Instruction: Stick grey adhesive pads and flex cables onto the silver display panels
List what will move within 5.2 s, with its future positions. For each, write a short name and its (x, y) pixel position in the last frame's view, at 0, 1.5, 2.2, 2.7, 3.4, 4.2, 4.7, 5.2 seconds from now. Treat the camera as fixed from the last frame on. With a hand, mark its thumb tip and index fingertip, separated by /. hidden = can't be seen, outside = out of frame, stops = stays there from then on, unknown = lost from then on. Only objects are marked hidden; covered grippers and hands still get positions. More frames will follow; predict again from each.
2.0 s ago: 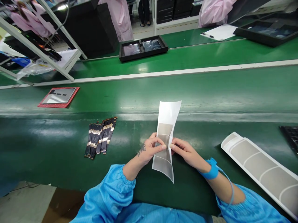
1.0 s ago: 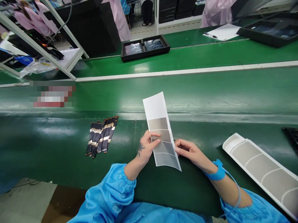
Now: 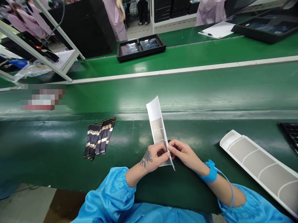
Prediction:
left hand: (171, 153)/(166, 156) (172, 152)/(167, 156) (171, 151)/(167, 155) (169, 152)/(166, 156) (173, 164)/(171, 169) (176, 166)/(171, 171) (177, 164)/(172, 167) (176, 164)/(171, 166)
right hand: (167, 146)/(169, 151) (168, 148)/(170, 154) (170, 148)/(172, 153) (174, 149)/(175, 154) (175, 160)/(179, 166) (172, 159)/(176, 167) (174, 158)/(176, 164) (175, 156)/(179, 164)

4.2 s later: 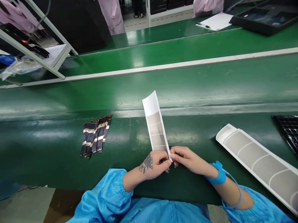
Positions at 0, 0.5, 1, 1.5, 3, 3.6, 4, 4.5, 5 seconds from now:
white backing sheet with grey pads: (156, 128) (157, 127) (158, 127) (160, 128) (163, 145) (164, 148) (166, 148) (168, 149) (163, 156)
grey adhesive pad: (153, 118) (154, 118) (156, 118) (157, 119) (164, 137) (165, 140) (167, 141) (168, 141) (161, 141)
left hand: (172, 162)/(168, 166) (174, 159)/(169, 162) (173, 159)/(167, 162) (171, 161)/(166, 166) (164, 148)/(166, 142) (166, 152)/(169, 144) (168, 153)/(170, 146) (169, 154)/(171, 141) (153, 128)/(157, 127)
right hand: (169, 154)/(173, 162) (170, 154)/(173, 160) (171, 152)/(176, 159) (174, 150)/(182, 157) (176, 142)/(173, 142) (174, 142)/(174, 143) (174, 141)/(177, 145) (174, 142)/(175, 147) (174, 144)/(175, 149)

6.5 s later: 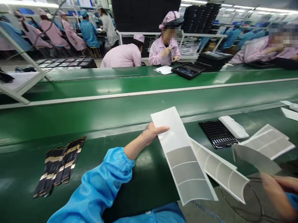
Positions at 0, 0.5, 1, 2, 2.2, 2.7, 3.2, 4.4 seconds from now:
white backing sheet with grey pads: (182, 155) (210, 156) (186, 126) stops
grey adhesive pad: (189, 174) (271, 182) (137, 154) (123, 123) (123, 124) (123, 123) (127, 122) (128, 121)
left hand: (170, 129)/(169, 125) (198, 126)/(194, 124) (136, 135)/(136, 131) (123, 124)/(116, 120) (122, 125)/(115, 121) (120, 123)/(116, 123) (123, 124)/(121, 131) (117, 127)/(116, 127)

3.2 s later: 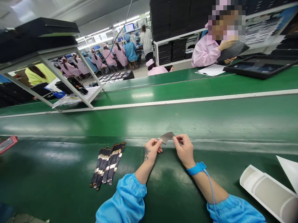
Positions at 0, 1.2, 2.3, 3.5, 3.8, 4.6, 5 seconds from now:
grey adhesive pad: (167, 137) (167, 135) (164, 138) (161, 137) (160, 137) (163, 137) (163, 138)
left hand: (162, 139)/(159, 145) (154, 140)/(153, 140) (157, 139)/(155, 147) (161, 139)/(160, 143) (160, 139)/(156, 143) (157, 139)/(155, 141) (157, 140)/(155, 143)
right hand: (174, 137)/(175, 140) (169, 138)/(172, 139) (167, 140)/(169, 144) (167, 142)/(167, 146) (167, 142)/(168, 146) (170, 137)/(173, 140) (171, 140)/(175, 143)

